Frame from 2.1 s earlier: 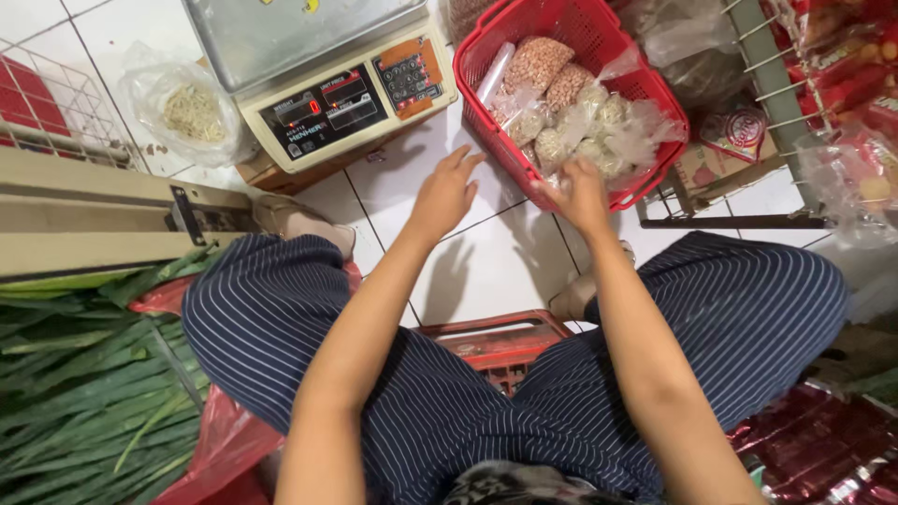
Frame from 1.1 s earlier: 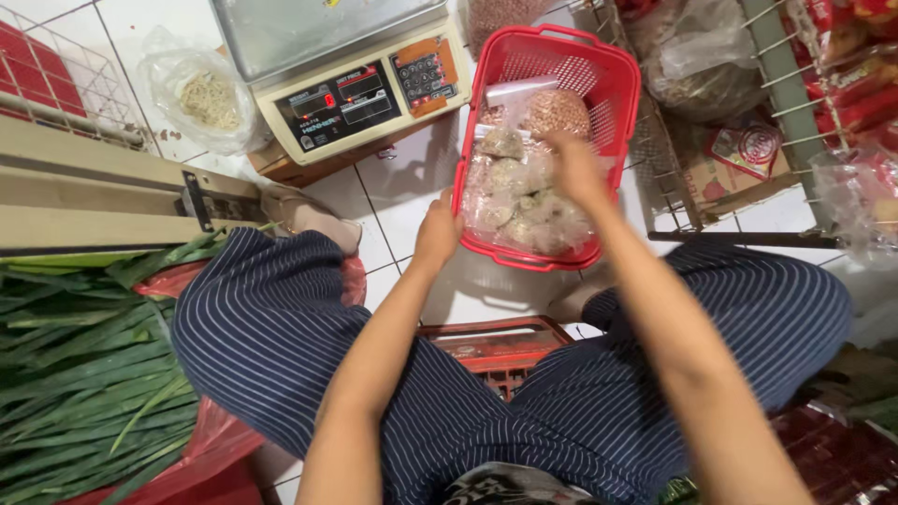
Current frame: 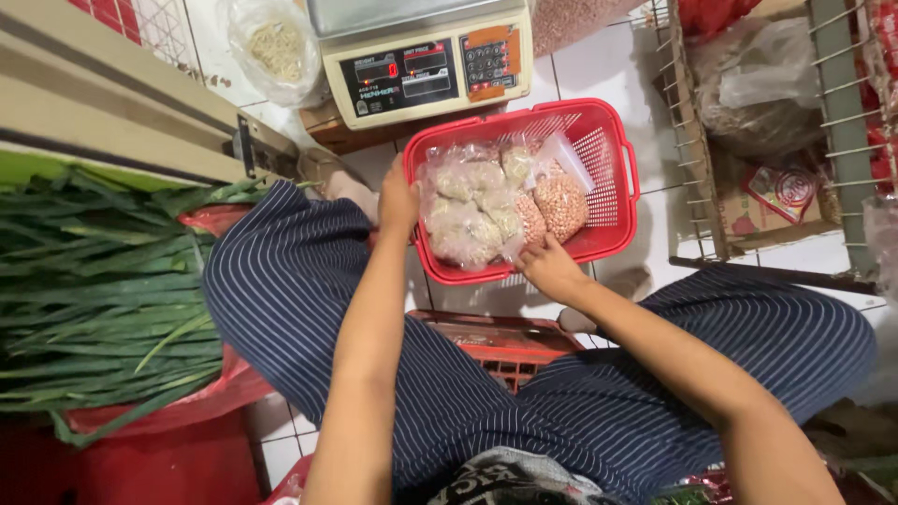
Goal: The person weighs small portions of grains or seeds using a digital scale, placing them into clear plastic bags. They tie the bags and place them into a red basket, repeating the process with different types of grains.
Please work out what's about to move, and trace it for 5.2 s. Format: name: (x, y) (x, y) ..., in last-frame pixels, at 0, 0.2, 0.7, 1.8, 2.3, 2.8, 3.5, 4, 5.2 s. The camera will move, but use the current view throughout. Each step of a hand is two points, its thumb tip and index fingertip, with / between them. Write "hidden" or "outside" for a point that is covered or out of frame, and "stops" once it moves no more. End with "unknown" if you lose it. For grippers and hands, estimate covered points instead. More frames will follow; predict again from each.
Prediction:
red plastic basket: (519, 191) (512, 192) (503, 186) (499, 198) stops
open plastic bag of pale grains: (274, 49) (274, 49) (274, 49) (249, 36) outside (566, 126) (565, 169) (570, 165) (567, 185)
left hand: (415, 183)/(400, 153) (406, 178)/(394, 148) (432, 172)/(413, 134) (227, 73)/(242, 73) outside (523, 112)/(525, 108) (523, 167)/(530, 162) (525, 168)/(532, 174) (494, 186)/(495, 189)
right hand: (530, 271)/(523, 262) (514, 271)/(510, 260) (509, 207)/(505, 201) outside outside (610, 99)/(615, 121) (614, 154)/(613, 156) (625, 142)/(621, 145) (585, 171)/(612, 125)

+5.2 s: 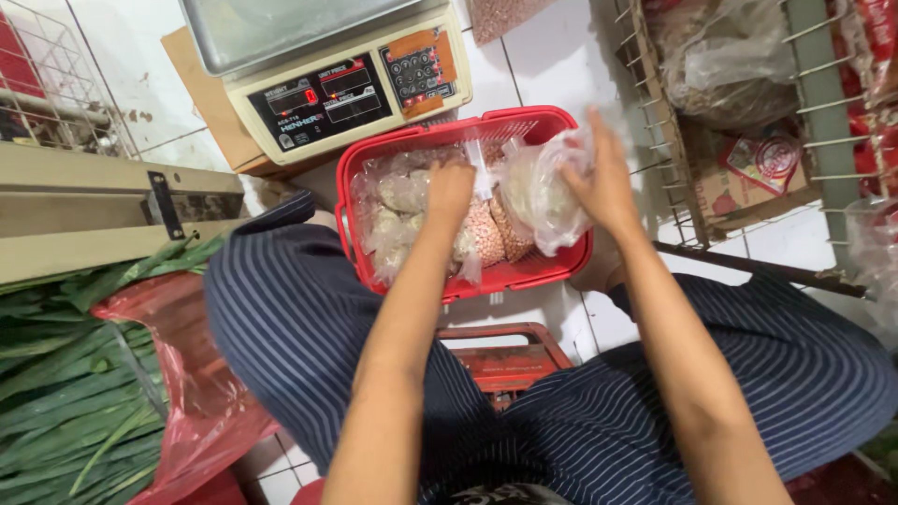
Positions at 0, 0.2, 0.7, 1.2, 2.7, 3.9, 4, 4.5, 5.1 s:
open plastic bag of pale grains: (544, 189) (547, 195) (556, 190) (567, 189) (570, 197) stops
folded stack of empty plastic bags: (478, 168) (478, 168) (478, 168) (478, 168) (553, 173) (544, 180) (544, 178) (488, 160) (461, 184)
small clear plastic bag: hidden hidden hidden hidden hidden hidden hidden (548, 173) (574, 132)
left hand: (466, 179)/(468, 180) (445, 180)/(447, 182) (452, 207)/(449, 203) (448, 208)/(450, 205) (330, 101)/(359, 91) (543, 175)/(548, 168) (545, 172)/(551, 167) (528, 175)/(526, 153) (473, 189)/(467, 183)
right hand: (564, 169)/(594, 115) (569, 157)/(568, 149) (566, 137)/(569, 135) (597, 147)/(588, 121) (554, 180)/(553, 177) (553, 198)/(550, 188) (561, 192)/(554, 184) (580, 153)/(561, 160) (614, 117)/(600, 116)

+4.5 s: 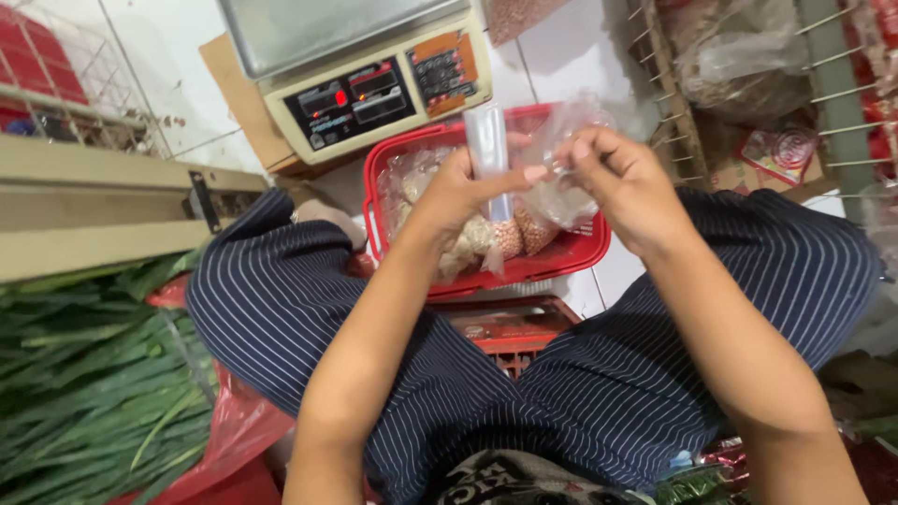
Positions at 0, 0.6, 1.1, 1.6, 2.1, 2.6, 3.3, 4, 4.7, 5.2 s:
open plastic bag of pale grains: (563, 168) (563, 168) (563, 168) (563, 168) (563, 168) (563, 168) (563, 168) (563, 168) (542, 172) (524, 166)
folded stack of empty plastic bags: (490, 160) (465, 180) hidden hidden hidden hidden hidden hidden hidden hidden
small clear plastic bag: (550, 168) (574, 127) (556, 163) (552, 223) (543, 223) (534, 209) (544, 208) (567, 186) (464, 180) (439, 167)
left hand: (530, 173)/(527, 150) (476, 185)/(470, 179) (563, 180)/(564, 110) (564, 202)/(560, 152) (547, 185)/(548, 174) (532, 170)/(534, 171) (561, 188)/(546, 131) (539, 191)/(542, 177) (522, 190)/(506, 165) (485, 156)/(499, 165)
right hand: (581, 147)/(562, 155) (613, 110)/(599, 110) (581, 164)/(563, 149) (617, 163)/(601, 161) (576, 190)/(568, 182) (563, 180)/(554, 171) (576, 199)/(574, 166) (612, 171)/(626, 172) (554, 186)/(554, 179) (541, 177)/(553, 157)

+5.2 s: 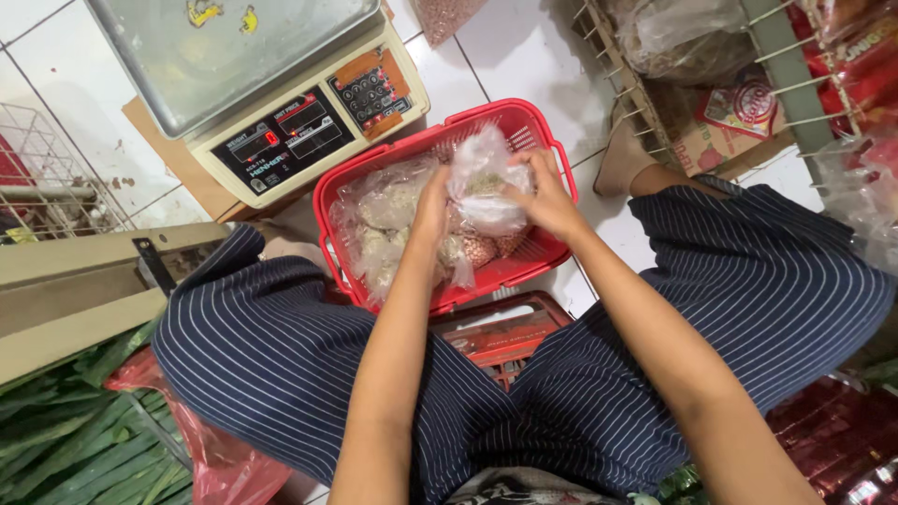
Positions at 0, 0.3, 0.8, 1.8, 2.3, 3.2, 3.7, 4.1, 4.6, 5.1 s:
open plastic bag of pale grains: (488, 182) (490, 186) (488, 184) (499, 175) (494, 177) (499, 198) (495, 186) (479, 185) stops
small clear plastic bag: (410, 194) (410, 193) (386, 188) (391, 184) (393, 189) (475, 225) (427, 219) (433, 211) (409, 203) (417, 206)
left hand: (453, 175)/(470, 180) (455, 171)/(467, 191) (451, 184)/(446, 173) (467, 194)/(484, 163) (467, 202)/(477, 150) (451, 240)/(465, 222) (408, 207)/(414, 190) (411, 206)/(420, 182) (380, 201)/(384, 175) (386, 201)/(388, 177)
right hand: (509, 189)/(517, 167) (505, 179)/(511, 171) (523, 151)/(516, 155) (509, 206)/(517, 169) (509, 199)/(503, 154) (507, 204)/(509, 185) (511, 191)/(499, 171) (502, 190)/(509, 167) (494, 198)/(506, 168) (488, 192)/(490, 162)

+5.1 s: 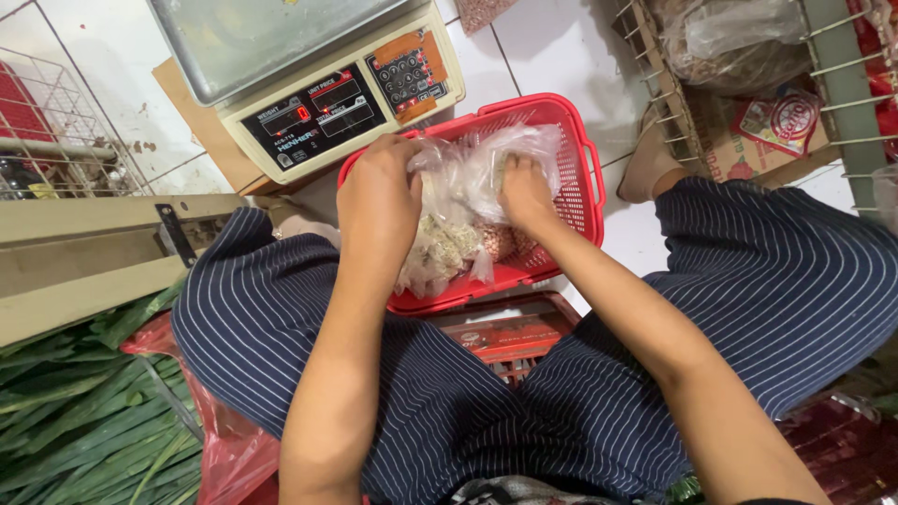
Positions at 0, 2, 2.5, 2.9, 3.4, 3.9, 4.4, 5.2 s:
small clear plastic bag: (446, 182) hidden hidden hidden (472, 211) (466, 197) (445, 187) (488, 200)
right hand: (508, 182)/(513, 151) (514, 180)/(518, 157) (522, 178)/(528, 156) (509, 179)/(513, 158) (516, 179)/(517, 155) (526, 164)/(532, 147) (532, 164)/(533, 155) (556, 156)/(551, 148)

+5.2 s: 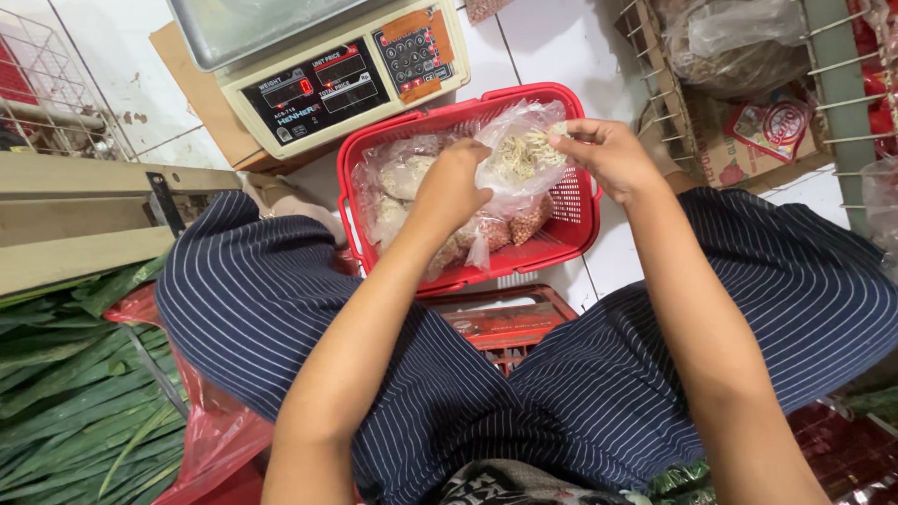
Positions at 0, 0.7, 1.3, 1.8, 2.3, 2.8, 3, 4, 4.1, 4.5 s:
small clear plastic bag: (487, 182) (511, 175) (516, 175) (501, 173) (479, 178) (450, 158) stops
left hand: (486, 192)/(490, 152) (510, 193)/(514, 149) (515, 191)/(521, 145) (499, 186)/(511, 143) (474, 194)/(486, 146) (448, 176)/(454, 124) (453, 174)/(463, 124) (451, 176)/(462, 125) stops
right hand: (555, 142)/(551, 134) (537, 172)/(539, 165) (526, 164)/(530, 159) (515, 176)/(506, 163) (512, 181)/(488, 161) (522, 161)/(519, 145) (510, 185)/(510, 155) (513, 171)/(513, 157) (520, 169)/(518, 153) (515, 178)/(513, 159)

